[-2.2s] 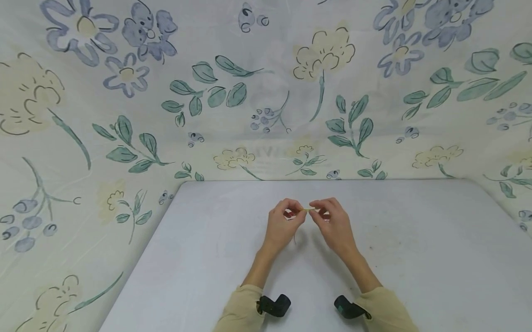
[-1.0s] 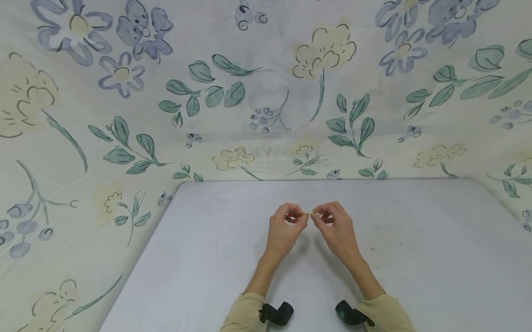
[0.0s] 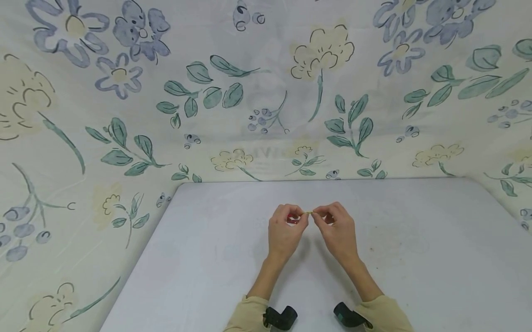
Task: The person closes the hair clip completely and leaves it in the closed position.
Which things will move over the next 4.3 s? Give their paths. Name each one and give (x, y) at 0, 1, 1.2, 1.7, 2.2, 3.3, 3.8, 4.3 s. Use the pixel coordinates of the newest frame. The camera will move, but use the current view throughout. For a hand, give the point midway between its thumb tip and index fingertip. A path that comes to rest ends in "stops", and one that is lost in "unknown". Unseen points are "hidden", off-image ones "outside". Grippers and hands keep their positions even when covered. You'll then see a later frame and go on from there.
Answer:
yellow hair clip: (310, 213) (309, 214) (309, 214) (311, 213) (306, 213) (296, 216) (296, 225) (296, 227)
left hand: (290, 214) (292, 215) (292, 214) (291, 214) (289, 213) (280, 215) (278, 223) (278, 226)
right hand: (300, 213) (300, 214) (300, 213) (300, 213) (296, 212) (285, 218) (284, 224) (286, 226)

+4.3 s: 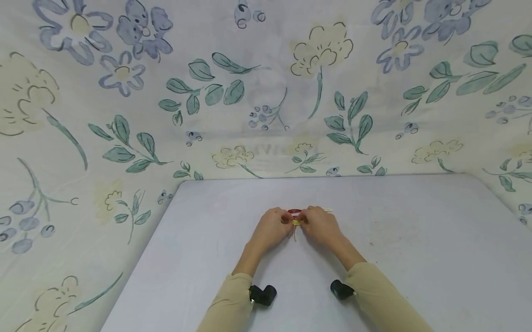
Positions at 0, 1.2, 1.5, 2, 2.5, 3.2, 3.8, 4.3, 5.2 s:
orange hair clip: (294, 235) (294, 235) (294, 235) (294, 234) (294, 231) (298, 222) (303, 211) (307, 210) (307, 208)
left hand: (278, 222) (276, 228) (278, 234) (279, 238) (275, 234) (278, 222) (285, 211) (291, 212) (292, 208)
right hand: (287, 223) (282, 224) (282, 227) (283, 234) (284, 232) (289, 223) (295, 211) (299, 207) (301, 209)

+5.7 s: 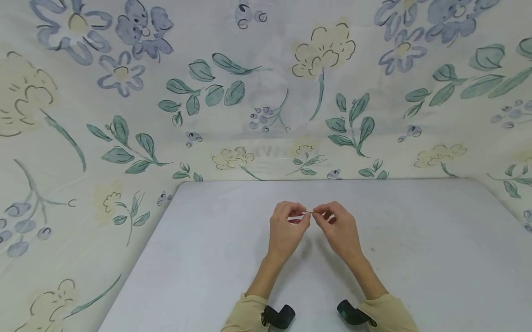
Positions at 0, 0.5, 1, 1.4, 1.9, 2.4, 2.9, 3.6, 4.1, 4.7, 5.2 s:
orange hair clip: (309, 211) (310, 211) (310, 211) (310, 212) (312, 212) (313, 213) (310, 212) (313, 211) (318, 209) (323, 216) (327, 226)
left hand: (293, 212) (292, 212) (292, 212) (292, 212) (293, 214) (294, 212) (292, 212) (296, 210) (300, 207) (305, 216) (308, 226)
right hand: (301, 212) (301, 212) (301, 212) (301, 212) (302, 213) (302, 213) (300, 213) (303, 210) (307, 209) (312, 217) (315, 226)

